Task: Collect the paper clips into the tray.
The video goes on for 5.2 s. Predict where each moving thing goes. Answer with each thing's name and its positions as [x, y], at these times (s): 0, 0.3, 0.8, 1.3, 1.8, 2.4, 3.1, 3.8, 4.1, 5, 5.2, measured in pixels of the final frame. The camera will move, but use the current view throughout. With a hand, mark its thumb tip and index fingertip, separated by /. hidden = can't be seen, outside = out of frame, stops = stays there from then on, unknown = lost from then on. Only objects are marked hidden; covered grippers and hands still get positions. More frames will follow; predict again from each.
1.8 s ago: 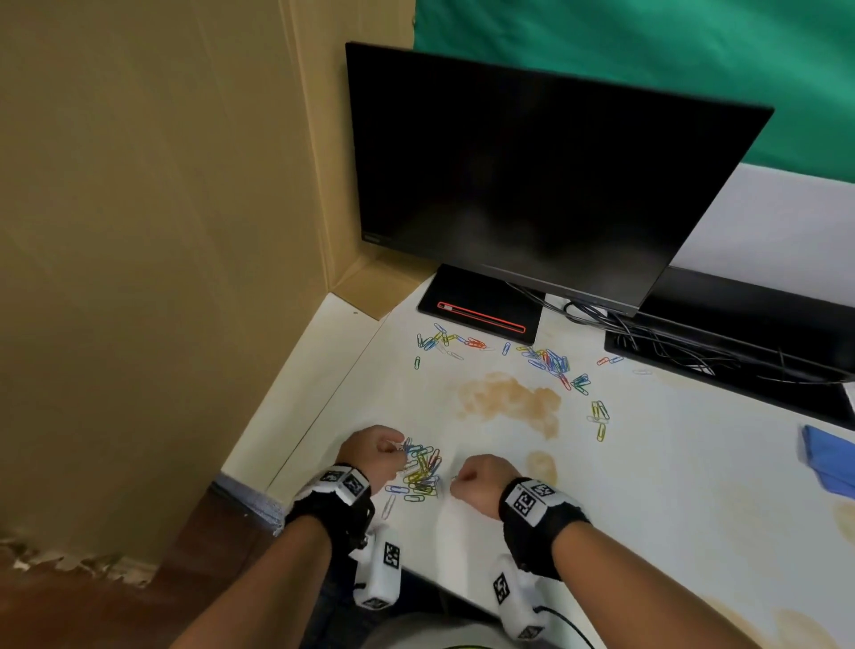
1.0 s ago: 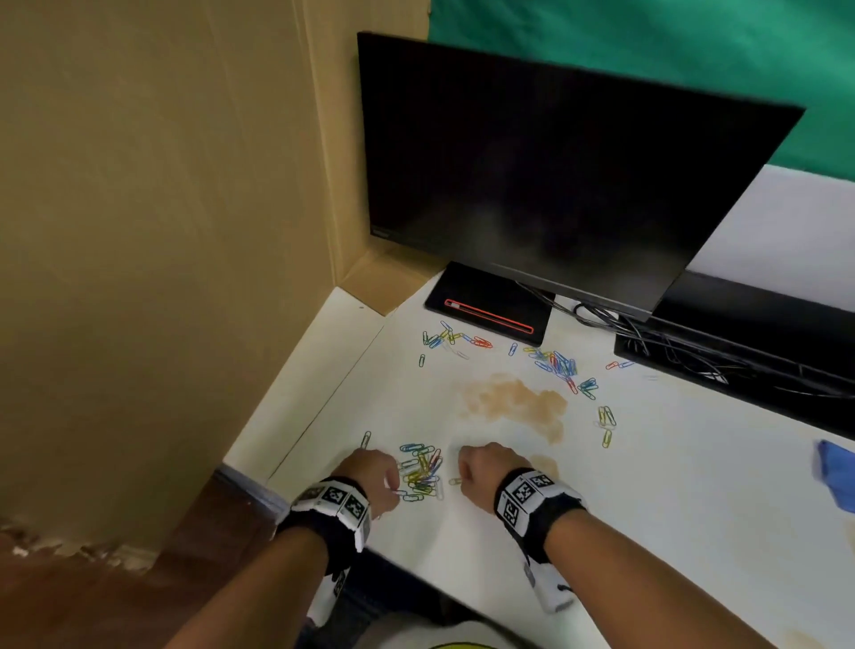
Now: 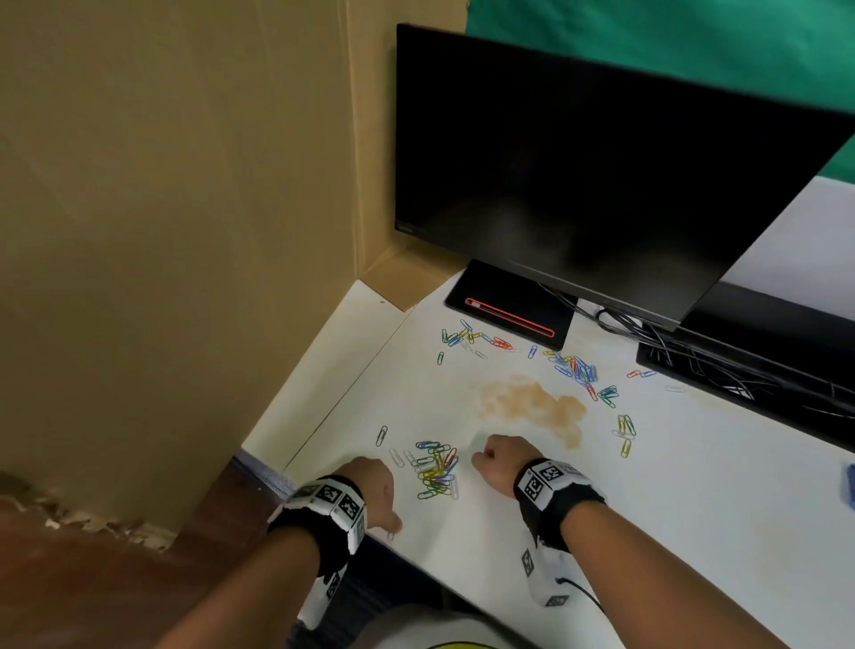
small bunch of paper clips: hidden hidden hidden [488, 480] [495, 457] [580, 506] outside outside stops
small bunch of paper clips: hidden hidden [367, 470] hidden hidden [482, 444] hidden hidden outside outside outside
left hand: [402, 522]/[388, 506] [398, 481]/[388, 485] [376, 459]/[373, 455] [390, 432]/[376, 437] [390, 446]/[376, 450] [494, 434]/[499, 426] outside outside outside outside [735, 561]/[720, 568]
right hand: [477, 453]/[487, 466] [472, 469]/[481, 475] [453, 483]/[459, 474] [490, 474]/[482, 477] [480, 432]/[495, 448] [572, 487]/[559, 484] outside outside outside outside [826, 584]/outside

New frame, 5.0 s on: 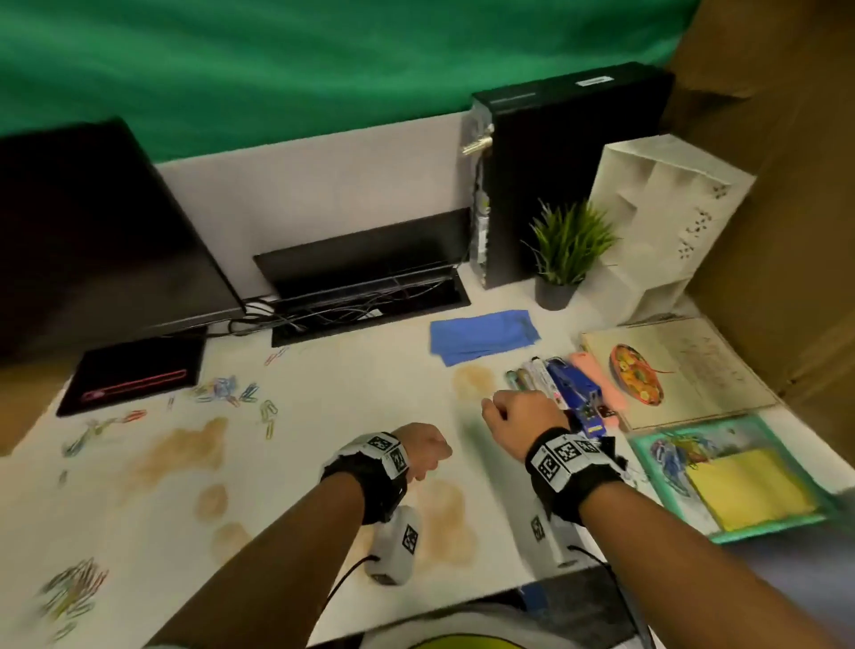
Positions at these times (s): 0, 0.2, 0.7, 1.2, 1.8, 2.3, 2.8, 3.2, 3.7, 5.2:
pile of colored paper clips: [72, 591] [72, 591] [43, 605] [7, 622] outside stops
left hand: [447, 450]/[443, 458] [326, 469]/[323, 481] [99, 558]/[104, 561] [47, 598]/[66, 575] outside/[20, 592] [5, 636]/[28, 615] outside [18, 610]/[16, 600] [42, 598]/[36, 607] [4, 620]/[13, 608]
right hand: [484, 400]/[498, 423] [377, 438]/[398, 453] [214, 578]/[240, 559] [104, 590]/[90, 567] [101, 557]/[80, 562] [116, 581]/[131, 570] [50, 552]/[31, 571] [80, 589]/[90, 582] [94, 544]/[77, 546] [92, 572]/[105, 564]

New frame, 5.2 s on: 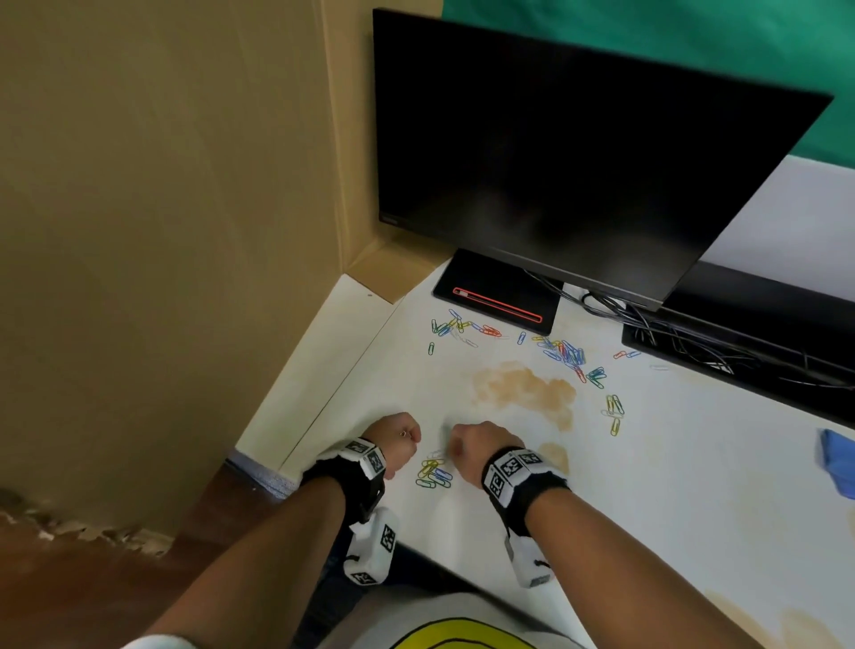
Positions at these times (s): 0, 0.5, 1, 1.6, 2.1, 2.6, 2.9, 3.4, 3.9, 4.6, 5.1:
pile of colored paper clips: [434, 472] [434, 472] [434, 472] [437, 473] [425, 468] [415, 464] [409, 461] [467, 438] [543, 407] [739, 570] hidden
left hand: [402, 444]/[420, 443] [429, 467]/[428, 463] [408, 441]/[405, 444] [431, 443]/[429, 439] [434, 488]/[426, 475] [411, 490]/[412, 486] [397, 472]/[395, 460] [415, 469]/[417, 456] [448, 465]/[438, 468] [666, 533]/[674, 540] outside
right hand: [456, 450]/[455, 446] [485, 440]/[477, 434] [454, 458]/[462, 462] [438, 468]/[449, 467] [468, 456]/[476, 459] [439, 441]/[444, 444] [424, 445]/[417, 441] [443, 437]/[442, 448] [545, 406]/[545, 409] [712, 532]/[712, 529] outside

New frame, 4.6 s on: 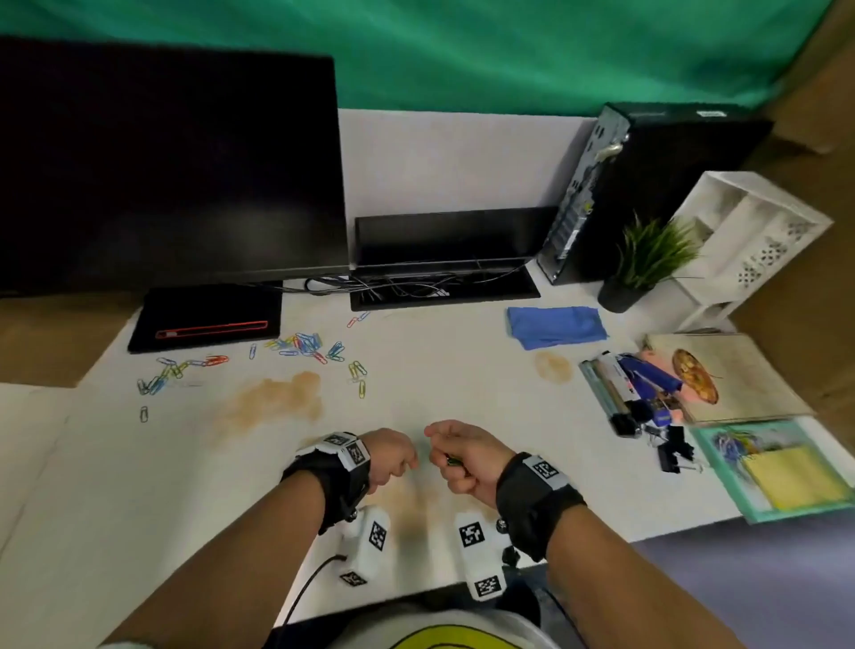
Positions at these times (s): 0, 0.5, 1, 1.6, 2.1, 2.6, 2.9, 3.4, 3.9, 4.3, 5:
pile of colored paper clips: [452, 459] hidden hidden [750, 454] [750, 454] [750, 454] hidden hidden hidden hidden hidden
cluster of mixed-color paper clips: [174, 371] [174, 371] [174, 371] [174, 371] [174, 371] [174, 371] [174, 371] [174, 371] [174, 371] [174, 371] [168, 412]
left hand: [411, 459]/[412, 463] [589, 454]/[593, 459] [695, 444]/[697, 454] [745, 446]/[759, 437] [716, 450]/[724, 453] [487, 422]/[478, 423] [350, 434]/[343, 437] [171, 443]/[179, 445] [110, 441]/[117, 442] [133, 434]/[142, 412] [155, 425]/[162, 391]
right hand: [435, 439]/[430, 438] [619, 456]/[650, 481] [776, 446]/[754, 438] [801, 470]/[776, 439] [754, 429]/[747, 419] [516, 413]/[508, 411] [424, 416]/[420, 412] [269, 364]/[270, 347] [251, 370]/[257, 342] [209, 356]/[200, 344] [221, 366]/[211, 348]

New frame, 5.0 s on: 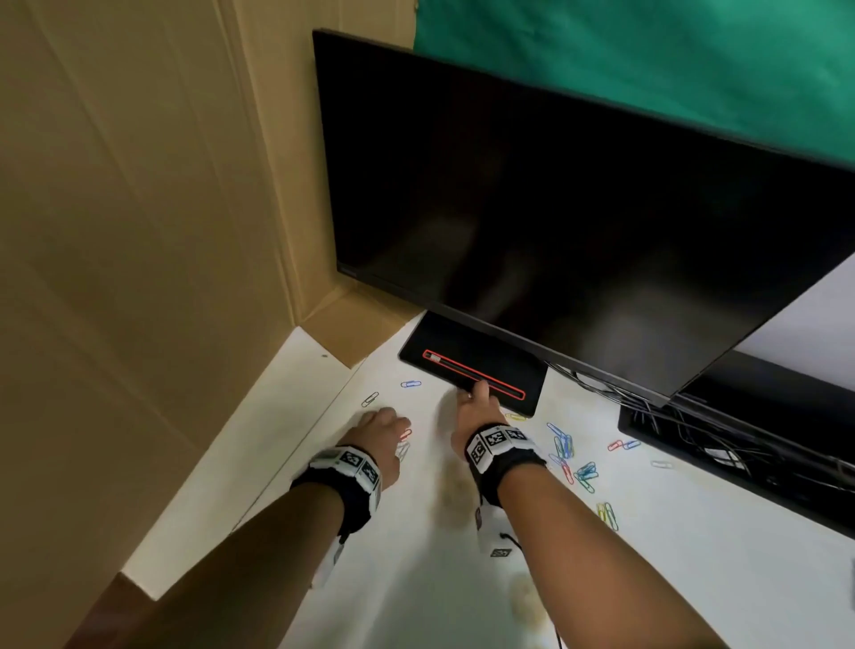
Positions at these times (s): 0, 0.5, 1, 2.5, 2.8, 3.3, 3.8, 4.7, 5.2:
cluster of mixed-color paper clips: [402, 439] [398, 444] [393, 449] [371, 564] [383, 600] [382, 623] stops
small bunch of red and blue paper clips: hidden hidden hidden hidden hidden outside outside outside [473, 646]
left hand: [391, 450]/[406, 415] [423, 424]/[426, 387] [380, 443]/[395, 414] [358, 563]/[374, 515] [367, 578]/[386, 560] [344, 568]/[365, 572] [377, 597]/[375, 589] [349, 595]/[346, 584] [342, 606]/[353, 591]
right hand: [468, 425]/[462, 395] [507, 442]/[517, 421] [429, 417]/[430, 386] [398, 576]/[386, 538] [419, 593]/[402, 581] [457, 585]/[450, 595] [442, 604]/[441, 604] [473, 610]/[464, 612] [432, 612]/[436, 602]

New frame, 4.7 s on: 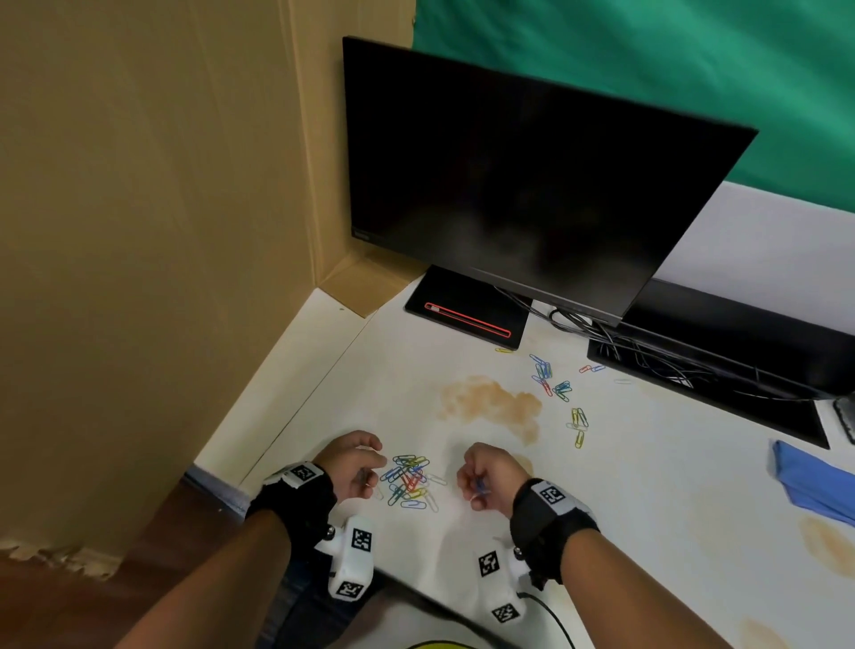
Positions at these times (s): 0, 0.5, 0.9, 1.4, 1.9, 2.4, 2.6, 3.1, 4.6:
small bunch of red and blue paper clips: [481, 488] [479, 478] [477, 469] hidden hidden hidden hidden [475, 474] [470, 467]
left hand: [380, 466]/[379, 453] [374, 477]/[382, 470] [373, 462]/[368, 467] [362, 468]/[364, 464] [365, 483]/[363, 480] [351, 485]/[350, 486] [359, 489]/[364, 488] [372, 500]/[376, 498] [396, 460]/[376, 467]
right hand: [477, 472]/[470, 468] [445, 482]/[447, 480] [485, 472]/[475, 458] [424, 496]/[435, 486] [463, 477]/[456, 477] [422, 501]/[422, 503] [426, 499]/[418, 495] [480, 483]/[479, 477] [463, 459]/[460, 450]

